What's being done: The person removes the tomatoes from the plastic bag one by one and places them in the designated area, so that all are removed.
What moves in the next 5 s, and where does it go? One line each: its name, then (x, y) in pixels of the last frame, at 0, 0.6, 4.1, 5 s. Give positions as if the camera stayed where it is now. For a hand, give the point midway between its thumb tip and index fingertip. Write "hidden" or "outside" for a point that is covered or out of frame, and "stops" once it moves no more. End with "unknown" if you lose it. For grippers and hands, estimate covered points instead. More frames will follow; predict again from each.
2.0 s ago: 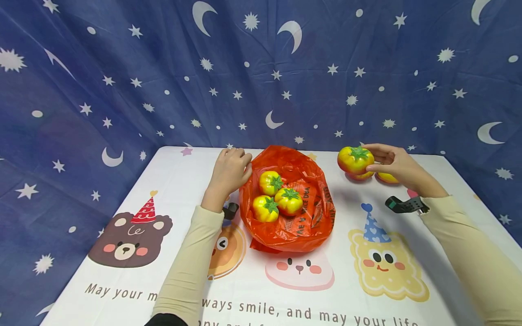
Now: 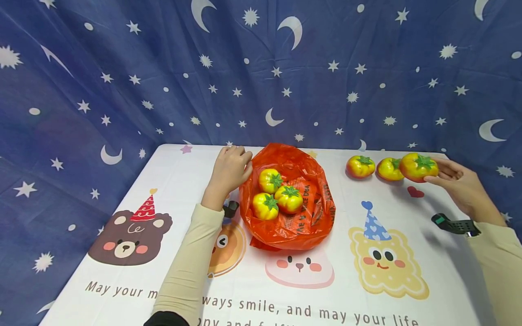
yellow-red tomato: (418, 168) (427, 175) (421, 184) (422, 184)
right hand: (423, 168) (433, 175) (432, 183) (443, 177)

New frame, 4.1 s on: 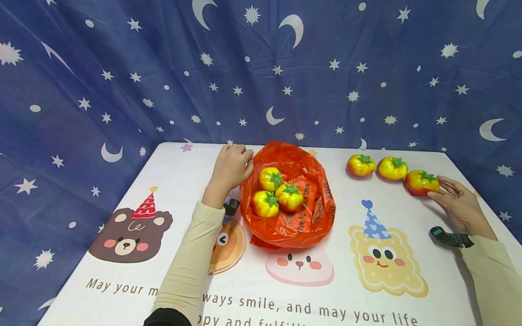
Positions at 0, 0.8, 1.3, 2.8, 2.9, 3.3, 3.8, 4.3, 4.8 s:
right hand: (433, 183) (443, 176) (449, 166) (383, 162) (379, 162) (358, 163) (332, 167) (319, 170) (305, 176)

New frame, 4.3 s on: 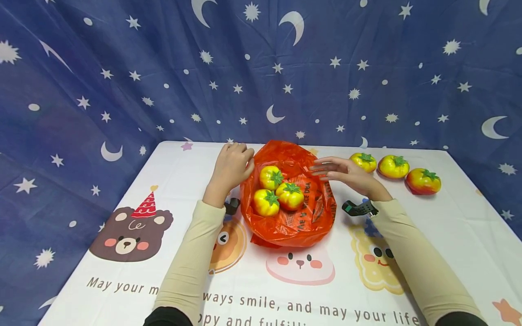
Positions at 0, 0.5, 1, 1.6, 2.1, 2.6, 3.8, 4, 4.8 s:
yellow-red tomato: (290, 196) (290, 196) (290, 196) (290, 196) (290, 195) (290, 195) (299, 187) (303, 185) (322, 178)
right hand: (319, 169) (305, 174) (295, 184) (292, 189) (292, 192) (293, 192) (304, 184) (307, 182) (327, 176)

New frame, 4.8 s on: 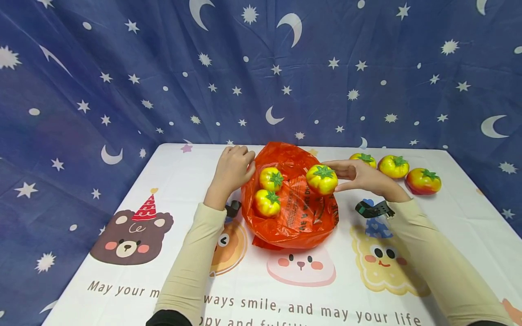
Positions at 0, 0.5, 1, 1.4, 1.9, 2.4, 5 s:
yellow-red tomato: (321, 179) (337, 178) (358, 175) (377, 172) (405, 172) (427, 177) (446, 208)
right hand: (327, 176) (343, 175) (364, 173) (384, 172) (413, 172) (436, 177) (453, 207)

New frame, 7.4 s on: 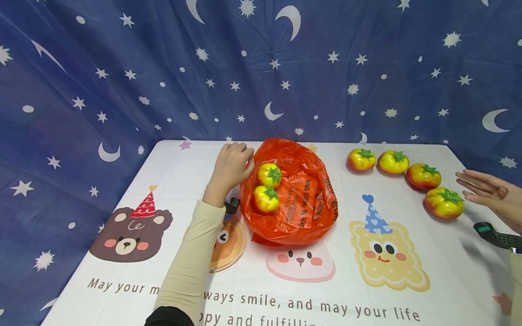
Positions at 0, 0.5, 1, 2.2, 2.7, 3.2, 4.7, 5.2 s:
right hand: (461, 180) (448, 173) (428, 168) (365, 158) (334, 155) (305, 156) (276, 166) (272, 170)

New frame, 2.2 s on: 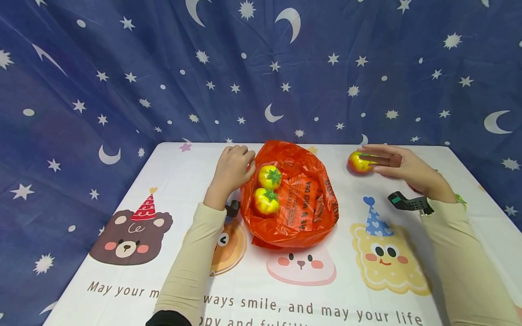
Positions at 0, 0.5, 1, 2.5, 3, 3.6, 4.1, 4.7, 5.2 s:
right hand: (366, 160) (335, 157) (306, 158) (276, 168) (272, 172) (273, 175) (271, 175) (271, 176) (275, 172)

